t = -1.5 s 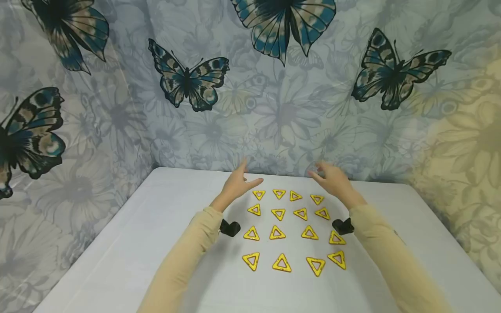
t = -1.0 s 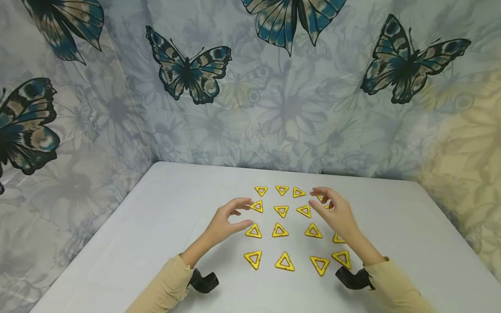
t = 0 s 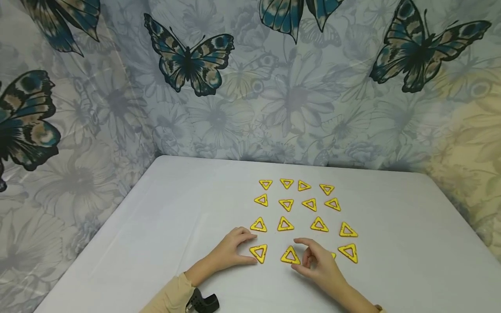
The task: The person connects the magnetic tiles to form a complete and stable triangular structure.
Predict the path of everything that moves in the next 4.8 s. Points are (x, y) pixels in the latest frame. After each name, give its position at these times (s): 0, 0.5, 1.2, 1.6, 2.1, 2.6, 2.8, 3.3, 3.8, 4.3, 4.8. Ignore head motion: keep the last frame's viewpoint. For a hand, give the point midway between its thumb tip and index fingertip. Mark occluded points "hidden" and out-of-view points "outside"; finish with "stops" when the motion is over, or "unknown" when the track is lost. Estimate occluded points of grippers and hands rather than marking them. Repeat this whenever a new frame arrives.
yellow and red triangular magnetic tile: (259, 252) (259, 252) (260, 254) (260, 255) (260, 256) (259, 256) (258, 257) (268, 270) (271, 273) (277, 276) (280, 273)
yellow and red triangular magnetic tile: (290, 256) (290, 256) (290, 257) (291, 259) (292, 259) (292, 260) (292, 264) (291, 276) (291, 280) stops
left hand: (264, 250) (266, 252) (265, 255) (266, 256) (266, 256) (265, 257) (264, 258) (273, 272) (277, 275) (284, 277) (288, 274)
right hand: (300, 256) (296, 255) (296, 256) (297, 258) (296, 258) (297, 259) (297, 263) (297, 275) (297, 280) (297, 282) (298, 284)

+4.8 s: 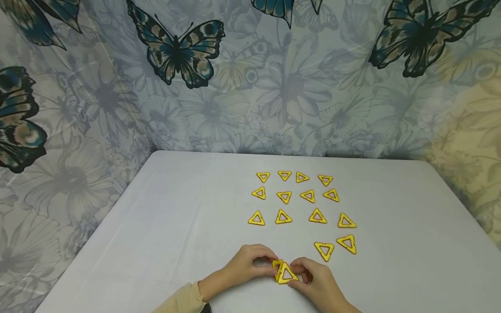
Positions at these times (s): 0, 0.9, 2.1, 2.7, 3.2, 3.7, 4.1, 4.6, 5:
yellow and red triangular magnetic tile: (325, 250) (325, 250) (325, 250) (323, 247) (324, 248) (320, 249) (314, 256) (300, 261) (297, 261)
right hand: (295, 278) (294, 278) (322, 254) (329, 252) (329, 253) (325, 255) (318, 260) (305, 265) (301, 264)

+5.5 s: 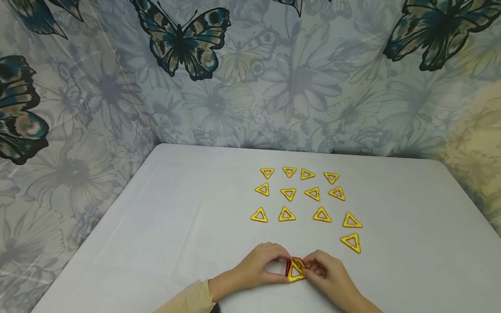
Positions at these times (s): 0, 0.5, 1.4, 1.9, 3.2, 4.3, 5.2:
yellow and red triangular magnetic tile: (288, 269) (290, 271) (290, 269) (292, 277) (293, 277) (293, 272) (294, 267)
yellow and red triangular magnetic tile: (296, 272) (297, 275) (297, 276) (299, 282) (300, 282) (296, 270) (301, 266)
right hand: (308, 268) (309, 272) (309, 274) (306, 274) (304, 272) (306, 281) (322, 263)

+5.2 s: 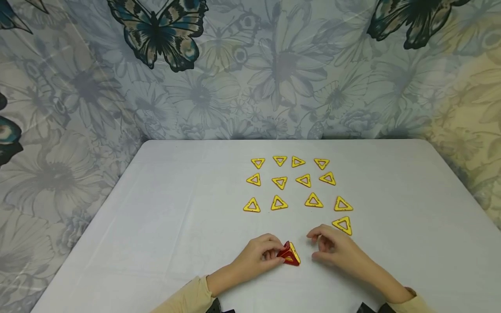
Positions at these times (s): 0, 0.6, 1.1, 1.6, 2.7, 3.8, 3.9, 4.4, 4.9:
yellow and red triangular magnetic tile: (343, 224) (343, 224) (343, 226) (342, 228) (307, 250) (299, 252) (297, 253) stops
right hand: (315, 250) (352, 225) (353, 227) (350, 233) (315, 254) (306, 255) (305, 255) (302, 259) (302, 261)

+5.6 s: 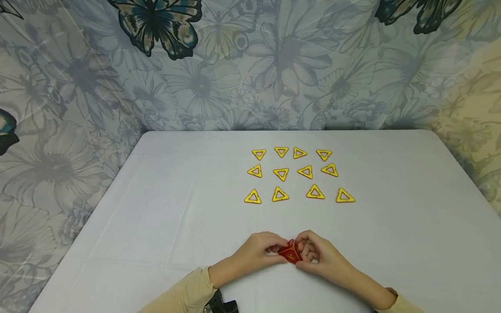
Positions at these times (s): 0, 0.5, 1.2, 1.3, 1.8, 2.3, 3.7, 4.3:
yellow and red triangular magnetic tile: (289, 254) (287, 249) (269, 241) (261, 237) (228, 218) (225, 212) stops
yellow and red triangular magnetic tile: (292, 251) (289, 246) (272, 240) (264, 235) (231, 218) (227, 212) stops
yellow and red triangular magnetic tile: (290, 246) (288, 241) (271, 236) (263, 232) (230, 214) (226, 209) stops
yellow and red triangular magnetic tile: (296, 250) (293, 244) (276, 239) (268, 235) (235, 216) (231, 211) stops
yellow and red triangular magnetic tile: (253, 197) (253, 197) (253, 197) (253, 197) (253, 197) (253, 197) (257, 200) (261, 212)
left hand: (296, 255) (294, 251) (276, 242) (268, 238) (234, 220) (229, 211) (269, 201) (274, 211)

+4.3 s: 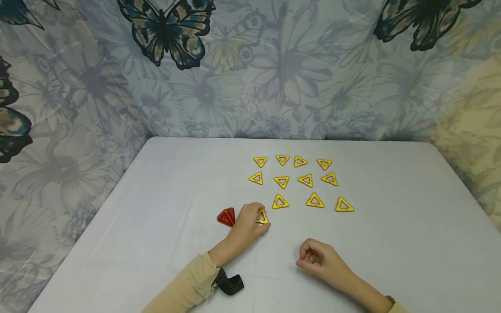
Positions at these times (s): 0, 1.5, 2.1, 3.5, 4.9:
yellow and red triangular magnetic tile: (261, 217) (260, 238) (259, 239) (261, 239) (273, 246)
yellow and red triangular magnetic tile: (279, 203) (279, 203) (279, 203) (284, 210) (289, 257)
left hand: (274, 217) (273, 242) (271, 243) (271, 243) (283, 249)
right hand: (306, 262) (300, 228) (289, 207) (289, 211) (291, 255)

